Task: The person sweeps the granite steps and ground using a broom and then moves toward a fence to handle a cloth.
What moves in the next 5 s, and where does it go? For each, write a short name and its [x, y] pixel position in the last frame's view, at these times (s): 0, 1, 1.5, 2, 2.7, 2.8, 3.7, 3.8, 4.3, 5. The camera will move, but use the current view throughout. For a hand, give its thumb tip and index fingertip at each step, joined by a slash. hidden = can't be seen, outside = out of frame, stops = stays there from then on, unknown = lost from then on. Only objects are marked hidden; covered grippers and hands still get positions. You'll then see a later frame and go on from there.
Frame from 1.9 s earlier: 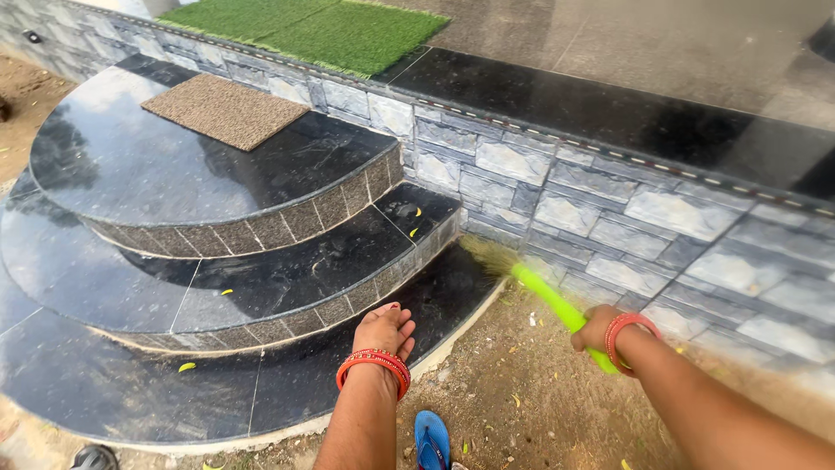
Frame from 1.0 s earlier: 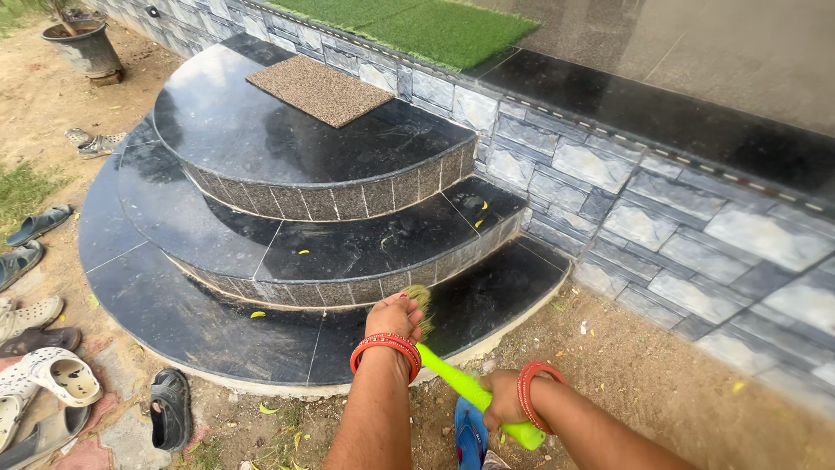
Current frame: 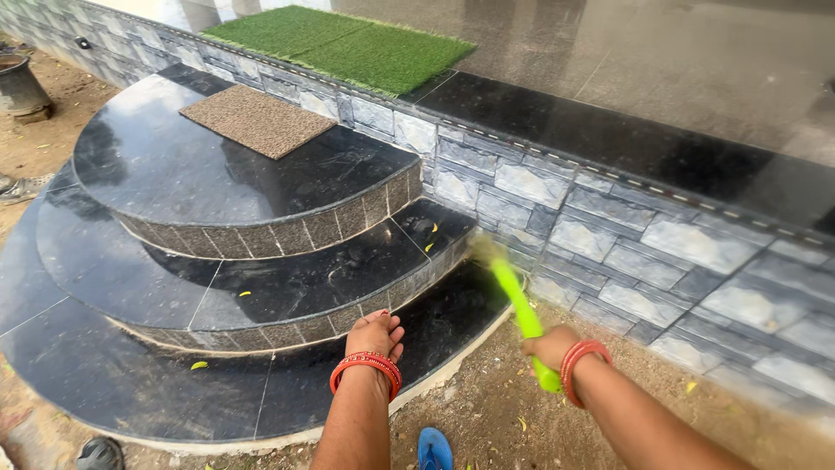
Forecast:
grass broom with lime green handle: [513, 292] [573, 325] [481, 325] [521, 332] [423, 405] [434, 382] [501, 328] [464, 356] [463, 339] [498, 315]
left hand: [383, 314]/[389, 312] [422, 303]/[427, 303] [352, 310]/[359, 309] [334, 325]/[343, 322] [378, 323]/[385, 319] [385, 319]/[392, 317] [403, 320]/[409, 319] [400, 318]/[405, 316] [409, 309]/[414, 307] [454, 295]/[460, 295]
right hand: [524, 351]/[532, 354] [534, 357]/[535, 364] [444, 361]/[450, 364] [475, 370]/[485, 370] [499, 467]/[479, 412] [508, 443]/[492, 392] [535, 392]/[529, 373] [537, 418]/[512, 385] [554, 395]/[539, 367] [500, 368]/[502, 372]

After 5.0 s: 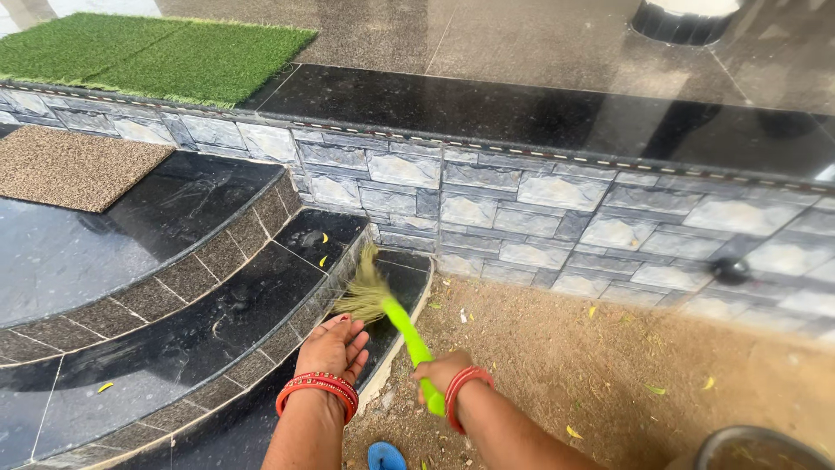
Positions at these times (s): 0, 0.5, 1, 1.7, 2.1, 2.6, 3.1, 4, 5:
grass broom with lime green handle: [399, 320] [414, 322] [465, 297] [305, 436] outside [325, 452] [465, 317] [302, 465] [333, 283]
left hand: [343, 320]/[350, 316] [338, 332]/[345, 329] [265, 362]/[274, 357] [241, 411]/[247, 406] [171, 469]/[180, 459] [205, 449]/[212, 442] [320, 368]/[327, 363] [265, 396]/[268, 392] [362, 318]/[366, 299]
right hand: [414, 375]/[418, 377] [385, 394]/[414, 376] [458, 357]/[472, 357] outside/[369, 458] outside outside/[427, 462] [493, 376]/[510, 370] [395, 464]/[373, 423] [429, 304]/[423, 270]

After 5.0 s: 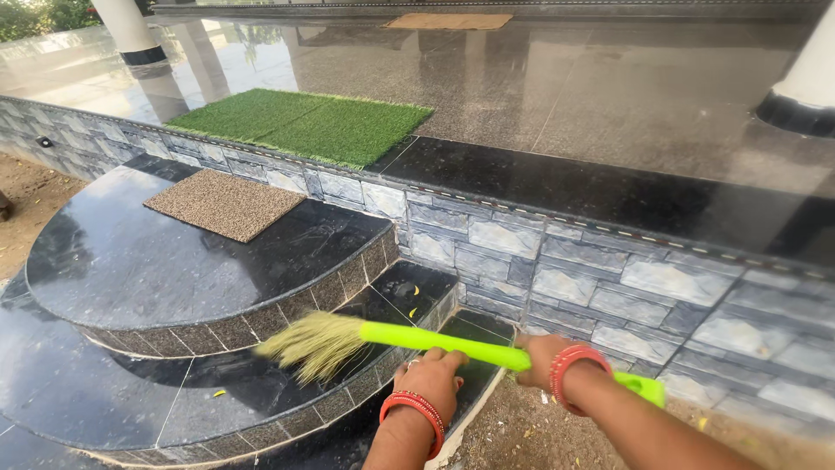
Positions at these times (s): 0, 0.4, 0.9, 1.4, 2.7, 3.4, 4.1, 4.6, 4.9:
grass broom with lime green handle: [431, 342] [502, 303] [458, 310] [430, 347] [426, 364] [475, 282] [370, 401] [286, 467] [398, 382]
left hand: [456, 383]/[461, 364] [454, 381]/[453, 371] [403, 353]/[404, 352] [346, 369]/[350, 367] [351, 367]/[357, 363] [312, 391]/[316, 385] [276, 435]/[282, 429] [274, 466]/[278, 460] [339, 443]/[343, 436]
right hand: [522, 383]/[518, 345] [551, 358]/[551, 334] [569, 355]/[545, 323] [513, 385]/[506, 379] [501, 402]/[505, 403] [551, 328]/[553, 311] [460, 436]/[462, 433] outside/[417, 457] [532, 465]/[522, 410]

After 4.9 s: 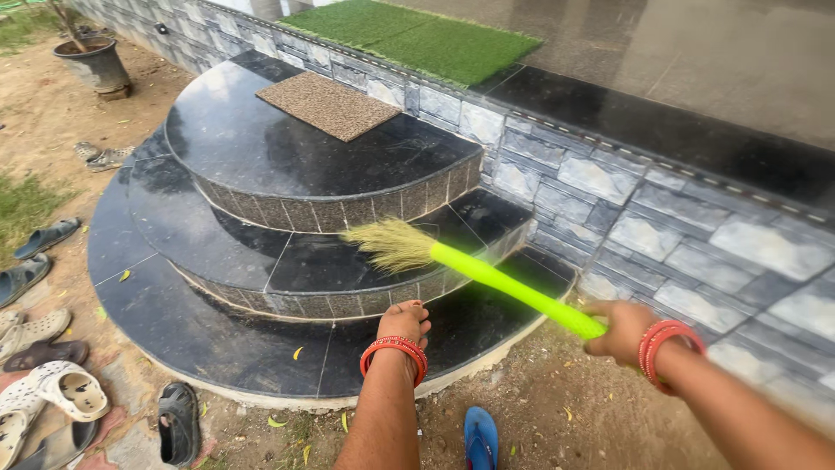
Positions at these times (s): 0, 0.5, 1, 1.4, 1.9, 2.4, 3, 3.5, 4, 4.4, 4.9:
grass broom with lime green handle: [476, 270] [613, 289] [606, 303] [561, 319] [491, 383] outside [417, 417] [517, 336] [583, 295] [594, 312] [460, 352]
left hand: [419, 307]/[422, 304] [472, 324]/[473, 321] [473, 349]/[472, 345] [481, 348]/[481, 344] [436, 393]/[437, 386] outside/[265, 460] [274, 446]/[281, 438] [371, 369]/[376, 366] [468, 301]/[472, 299] [468, 300]/[470, 298] [368, 341]/[372, 339]
right hand: [586, 351]/[583, 313] [681, 363]/[687, 344] [609, 339]/[615, 347] [562, 362]/[563, 363] [509, 447]/[510, 443] outside outside [516, 379]/[518, 380] [571, 324]/[571, 328] [546, 331]/[555, 340] [455, 417]/[465, 405]

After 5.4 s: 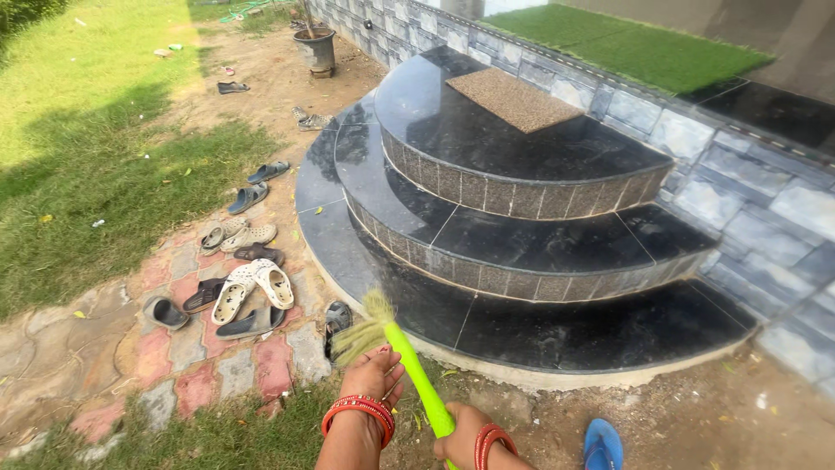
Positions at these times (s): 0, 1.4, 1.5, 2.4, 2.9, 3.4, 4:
grass broom with lime green handle: [407, 358] [360, 320] [366, 298] [261, 318] [230, 283] [402, 307] [646, 395]
left hand: [386, 351]/[389, 347] [330, 347]/[333, 346] [327, 341]/[330, 340] [275, 344]/[280, 345] [339, 329]/[339, 331] [402, 322]/[402, 322] [485, 329]/[489, 329]
right hand: [440, 450]/[445, 415] [371, 364]/[375, 359] [374, 355]/[379, 345] [300, 401]/[308, 361] [356, 376]/[348, 334] [471, 392]/[491, 378] outside

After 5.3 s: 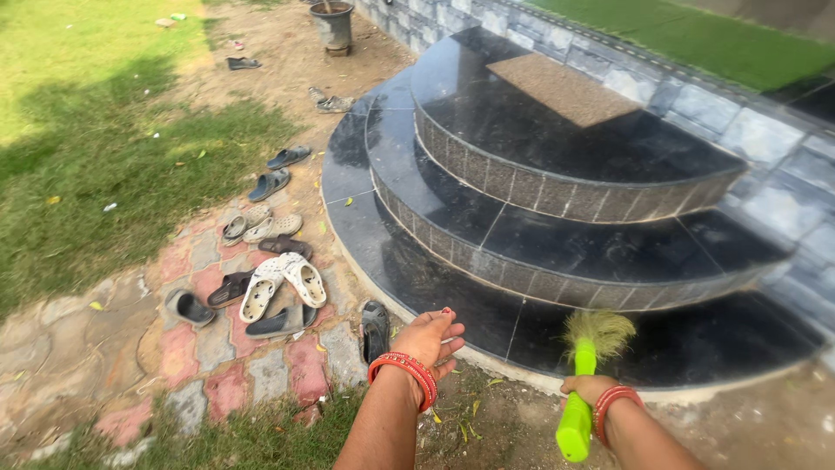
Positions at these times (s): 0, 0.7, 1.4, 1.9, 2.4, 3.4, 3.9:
grass broom with lime green handle: [584, 363] [446, 316] [481, 349] [397, 291] [432, 358] [714, 370] [726, 400]
left hand: [450, 313]/[453, 317] [395, 308]/[399, 309] [362, 336]/[367, 336] [342, 341]/[346, 338] [347, 337]/[352, 339] [520, 303]/[523, 306] [553, 293]/[556, 298]
right hand: [561, 387]/[568, 391] [423, 376]/[430, 373] [443, 380]/[449, 383] [407, 340]/[410, 333] [452, 428]/[451, 414] outside [695, 439]/[701, 444]

